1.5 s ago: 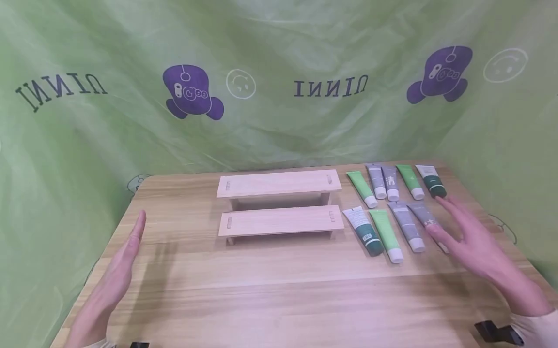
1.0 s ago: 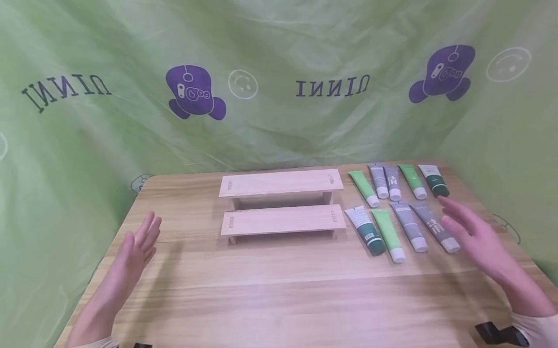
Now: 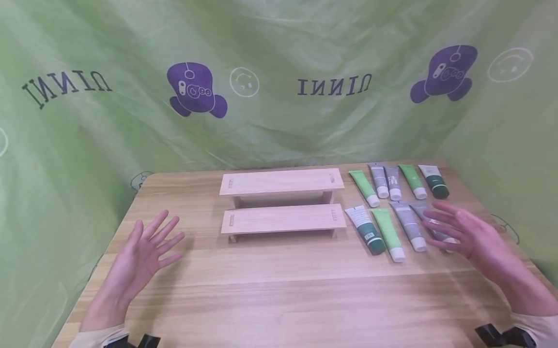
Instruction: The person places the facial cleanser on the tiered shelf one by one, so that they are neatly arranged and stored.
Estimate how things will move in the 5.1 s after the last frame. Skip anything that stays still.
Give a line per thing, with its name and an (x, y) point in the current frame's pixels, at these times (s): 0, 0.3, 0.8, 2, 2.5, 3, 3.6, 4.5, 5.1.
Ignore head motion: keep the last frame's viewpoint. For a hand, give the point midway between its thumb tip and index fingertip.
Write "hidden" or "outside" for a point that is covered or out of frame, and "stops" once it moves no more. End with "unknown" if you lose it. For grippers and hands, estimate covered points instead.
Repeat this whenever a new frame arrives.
gray tube with large white characters: (432, 223) (432, 223) (432, 223) (432, 223) (432, 223) (432, 223) (434, 229) (434, 227) (413, 214)
left hand: (152, 216) (161, 211) (186, 195) (217, 186) stops
right hand: (448, 209) (452, 206) (463, 211) (457, 216) (445, 227) (444, 232) (443, 233) (446, 232) (423, 219)

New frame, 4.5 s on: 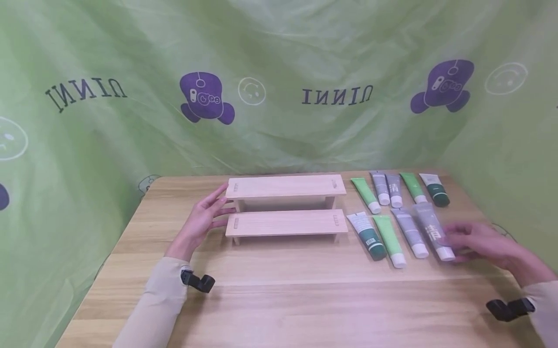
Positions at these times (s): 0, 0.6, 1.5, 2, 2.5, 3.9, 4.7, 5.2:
gray tube with large white characters: (433, 231) (413, 218) (355, 192) (331, 187) (307, 173) (247, 161) (235, 164) (233, 164)
right hand: (445, 238) (423, 224) (363, 205) (335, 198) (310, 185) (248, 172) (237, 172) (236, 173)

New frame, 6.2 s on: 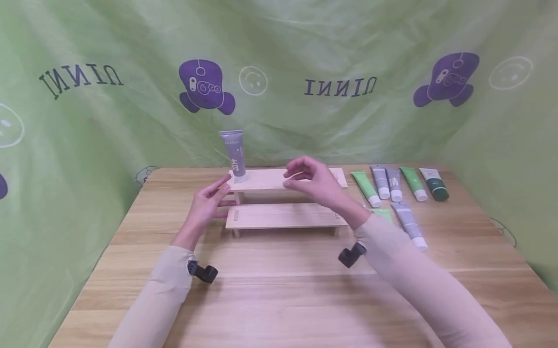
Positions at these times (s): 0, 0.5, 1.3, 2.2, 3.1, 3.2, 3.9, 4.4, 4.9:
gray tube with fine print: (409, 224) (409, 224) (409, 224) (409, 224) (405, 220) (405, 220) (403, 220) (403, 211) (391, 198)
right hand: (286, 177) (344, 199) (441, 222) (421, 224) (414, 225) (414, 225) (415, 226) (415, 217) (402, 204)

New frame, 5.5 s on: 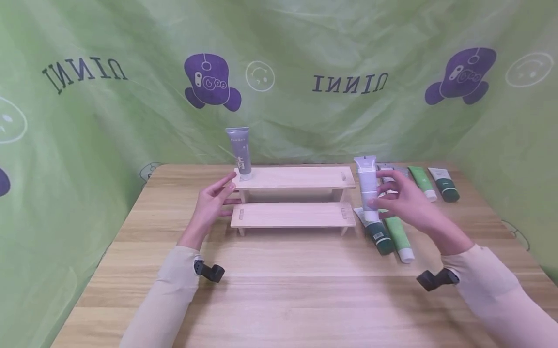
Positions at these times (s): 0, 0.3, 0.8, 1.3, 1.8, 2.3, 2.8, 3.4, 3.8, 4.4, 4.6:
gray tube with fine print: (368, 188) (345, 180) (311, 166) (284, 154) (269, 151) (266, 152) stops
right hand: (373, 188) (350, 180) (316, 167) (287, 156) (273, 152) (269, 154) (268, 155) (268, 157) (269, 159) (297, 165) (311, 167)

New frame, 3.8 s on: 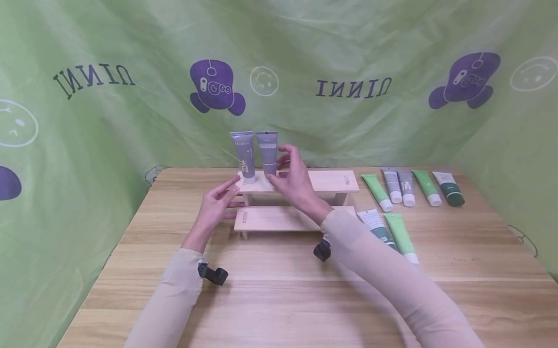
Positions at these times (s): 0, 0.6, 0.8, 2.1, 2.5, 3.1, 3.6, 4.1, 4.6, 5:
right hand: (273, 163) (301, 168) (315, 171) (412, 222) (413, 233) (405, 236) (402, 237) (402, 237) (404, 236) (403, 228)

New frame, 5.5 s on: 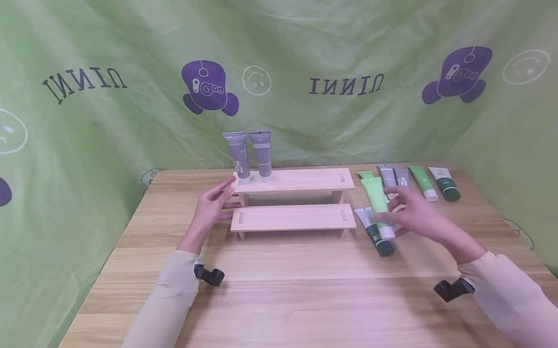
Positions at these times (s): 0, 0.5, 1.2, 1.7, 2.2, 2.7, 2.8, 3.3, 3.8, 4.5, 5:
light green tube with white cap: (378, 207) (343, 190) (302, 160) (288, 150) (283, 153) stops
right hand: (380, 205) (346, 186) (305, 158) (290, 149) (286, 152) (286, 155) (286, 156) (287, 159) (295, 163) (345, 180) (381, 212)

